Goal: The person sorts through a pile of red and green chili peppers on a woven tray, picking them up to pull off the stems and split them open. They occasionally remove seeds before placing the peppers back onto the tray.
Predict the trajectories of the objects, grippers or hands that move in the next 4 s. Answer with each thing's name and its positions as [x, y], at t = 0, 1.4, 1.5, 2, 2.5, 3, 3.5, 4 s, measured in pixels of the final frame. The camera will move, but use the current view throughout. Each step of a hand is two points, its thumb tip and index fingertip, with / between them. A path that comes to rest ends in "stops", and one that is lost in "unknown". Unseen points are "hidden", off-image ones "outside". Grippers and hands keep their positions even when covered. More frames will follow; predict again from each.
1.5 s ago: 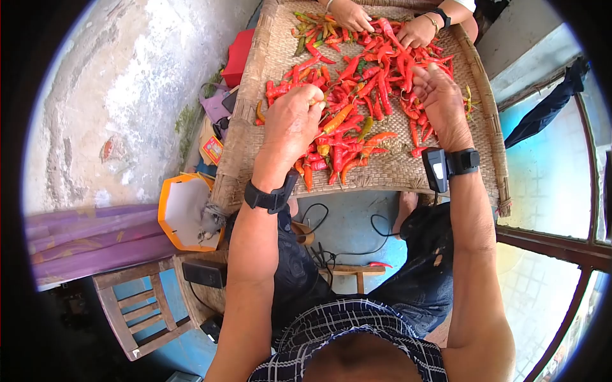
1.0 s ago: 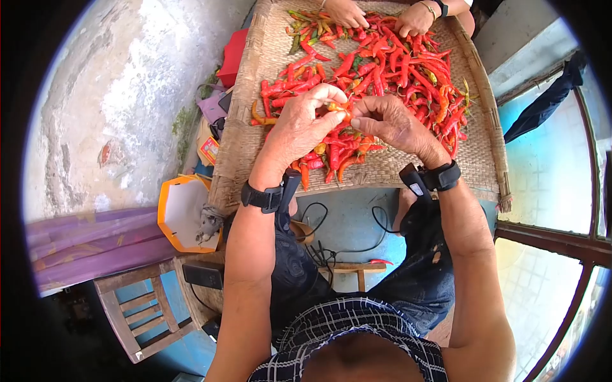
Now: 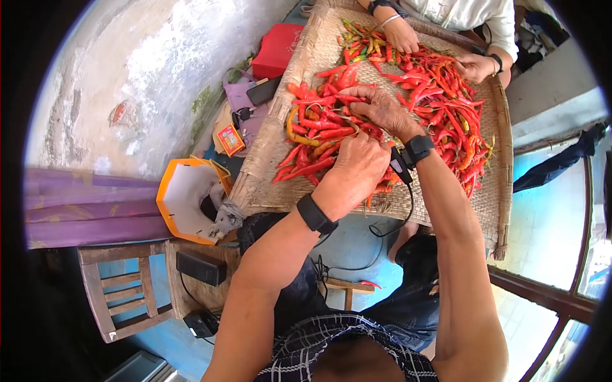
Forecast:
orange chili pepper: hidden [381, 157] [381, 157] [389, 150] [443, 117] hidden hidden hidden
left hand: [374, 159]/[376, 154] [361, 137]/[362, 125] [370, 136]/[367, 127] [382, 154]/[374, 146] [377, 160]/[376, 145] [370, 163]/[372, 150] [368, 161]/[371, 152] [391, 159]/[394, 144]
right hand: [354, 106]/[344, 95] [410, 143]/[409, 138] [407, 143]/[410, 137] [397, 155]/[394, 139] [448, 133]/[434, 132] [404, 152]/[401, 147] [427, 168]/[429, 165] [444, 165]/[446, 165]

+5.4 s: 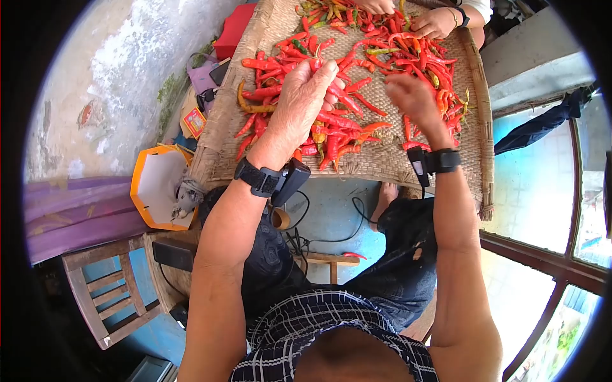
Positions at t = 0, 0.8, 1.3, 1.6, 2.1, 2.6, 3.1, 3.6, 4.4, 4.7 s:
plump red chili pepper: [317, 66] [320, 68] [343, 81] [361, 83] hidden hidden hidden hidden hidden hidden
red chili pepper: [344, 98] [390, 86] hidden hidden hidden hidden hidden hidden hidden hidden
slender orange-red chili pepper: [376, 126] [376, 126] [376, 126] [376, 126] [375, 126] [368, 133] [440, 48] [422, 50] hidden hidden
left hand: [333, 63]/[337, 72] [342, 73]/[337, 69] [356, 86]/[355, 86] [339, 71]/[330, 64] [351, 85]/[349, 79] [337, 121]/[342, 113] [343, 112]/[342, 110] [355, 110]/[349, 103] [349, 143]/[347, 128] [344, 127]/[347, 122]
right hand: [388, 88]/[386, 87] [424, 84]/[418, 90] [353, 115]/[348, 122] [381, 110]/[380, 116] [383, 127]/[380, 119] [380, 127]/[377, 122] [449, 70]/[438, 67] [366, 115]/[365, 113] [363, 108]/[375, 104] [381, 108]/[385, 108]

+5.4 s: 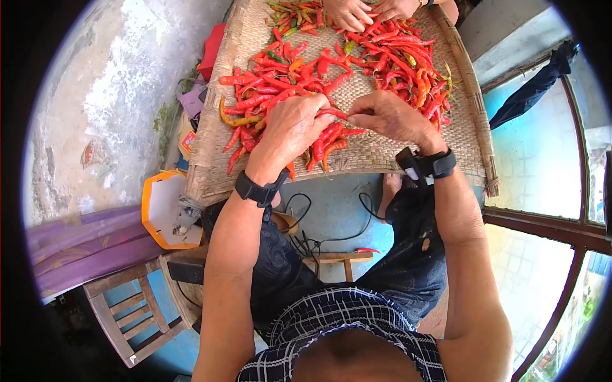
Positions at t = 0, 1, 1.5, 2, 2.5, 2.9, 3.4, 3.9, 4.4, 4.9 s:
large red chili pepper: hidden hidden [297, 92] [301, 95] [313, 106] [318, 112] [337, 105] hidden hidden hidden
long curved red chili pepper: hidden hidden [340, 114] [335, 103] [377, 40] hidden hidden hidden hidden hidden
short orange chili pepper: hidden hidden hidden [339, 121] [339, 121] [339, 121] [339, 121] [344, 124] [376, 53] hidden
red chili pepper: hidden hidden hidden hidden hidden hidden hidden [321, 106] [302, 91] [333, 96]
left hand: [329, 119]/[323, 110] [317, 102]/[316, 95] [275, 64]/[274, 58] [281, 68]/[279, 64] [302, 83]/[300, 79] [307, 84]/[306, 78] [322, 105]/[320, 97] [318, 96]/[315, 93] [288, 65]/[289, 62] [319, 76]/[316, 74]
right hand: [352, 120]/[352, 117] [363, 128]/[357, 122] [356, 102]/[356, 100] [371, 82]/[367, 77] [413, 40]/[410, 36] [332, 98]/[332, 87] [348, 113]/[355, 117] [355, 119]/[345, 109] [371, 71]/[370, 77] [342, 103]/[347, 110]

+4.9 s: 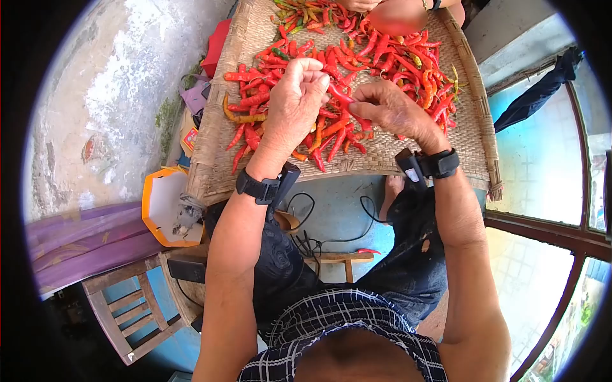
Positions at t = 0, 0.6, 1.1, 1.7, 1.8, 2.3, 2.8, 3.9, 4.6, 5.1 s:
orange-red chili pepper: hidden hidden [312, 88] [334, 95] [342, 91] [350, 51] [350, 51] hidden hidden hidden
wrinkled red chili pepper with stem: hidden hidden hidden hidden hidden hidden hidden [316, 72] [327, 86] [327, 81]
left hand: [327, 76]/[323, 73] [330, 137]/[334, 122] [319, 96]/[318, 92] [335, 88]/[333, 84] [336, 92]/[333, 86] [345, 143]/[353, 129] [339, 120]/[336, 102] [326, 78]/[322, 91] [343, 100]/[337, 96] [338, 93]/[337, 94]
right hand: [349, 104]/[353, 110] [358, 118]/[342, 106] [361, 107]/[357, 95] [340, 114]/[344, 110] [356, 110]/[356, 109] [374, 112]/[369, 97] [363, 105]/[352, 97] [359, 95]/[368, 92] [345, 110]/[341, 112] [371, 76]/[367, 57]

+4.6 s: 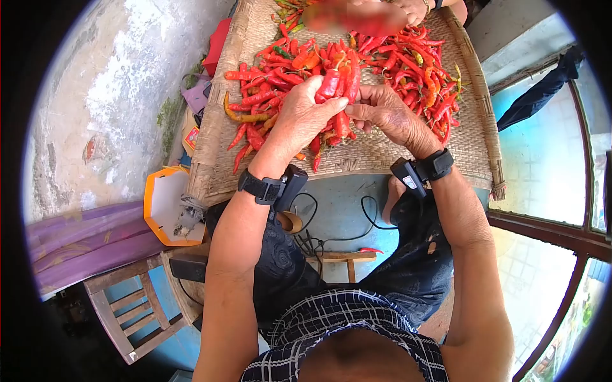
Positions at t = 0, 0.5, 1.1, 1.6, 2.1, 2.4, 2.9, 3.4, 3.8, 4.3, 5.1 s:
wrinkled red chili pepper with stem: [329, 84] [329, 79] [337, 90] [328, 70] [311, 64] [326, 97] [313, 87] [329, 95] [334, 87] [352, 93] hidden
long orange-red chili pepper: [342, 76] [348, 84] [378, 46] hidden hidden hidden hidden hidden hidden hidden hidden
orange-red chili pepper: hidden hidden hidden hidden [346, 98] [342, 105] [362, 77] hidden hidden hidden hidden
curved orange chili pepper: hidden hidden hidden hidden hidden hidden [332, 101] [341, 109] [383, 39] [383, 39] hidden
left hand: [345, 98]/[339, 94] [340, 91]/[339, 93] [348, 103]/[352, 95] [329, 75]/[337, 75] [315, 73]/[321, 73] [336, 106]/[327, 83] [315, 99]/[307, 92] [326, 105]/[324, 90] [329, 98]/[327, 91] [329, 98]/[322, 87] [322, 128]/[326, 123]
right hand: [347, 109]/[343, 111] [373, 74]/[369, 55] [379, 72]/[365, 76] [352, 93]/[350, 79] [338, 115]/[343, 99] [335, 124]/[339, 110] [368, 82]/[371, 94] [338, 108]/[342, 113] [411, 45]/[400, 47] [377, 95]/[374, 95] [316, 95]/[307, 68]

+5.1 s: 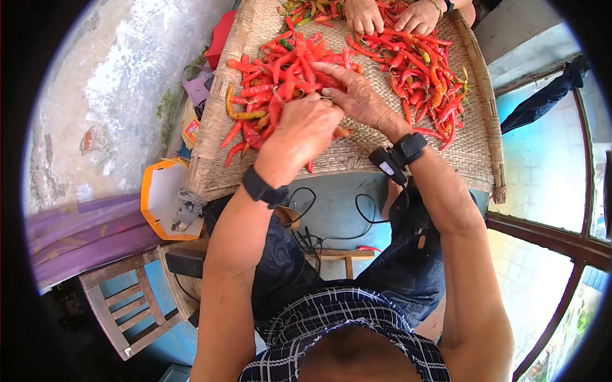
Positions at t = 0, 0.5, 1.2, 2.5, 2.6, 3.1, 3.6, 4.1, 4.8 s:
yellow-orange chili pepper with long stem: hidden [302, 91] [329, 89] [303, 62] [301, 60] [313, 70] [293, 65] [305, 72] [308, 68]
slender red chili pepper: hidden hidden hidden [350, 81] [348, 82] [338, 97] [382, 69] hidden hidden
left hand: [327, 124]/[332, 119] [294, 102]/[292, 94] [329, 97]/[319, 85] [311, 67]/[302, 69] [311, 67]/[307, 65] [334, 71]/[327, 66] [317, 68]/[317, 70] [332, 75]/[329, 76] [328, 74]/[328, 70]
right hand: [323, 90]/[314, 62] [340, 98]/[333, 75] [346, 84]/[341, 64] [347, 87]/[349, 83] [340, 87]/[341, 87] [337, 97]/[332, 107] [387, 52]/[374, 57] [331, 95]/[335, 99] [341, 88]/[344, 95]

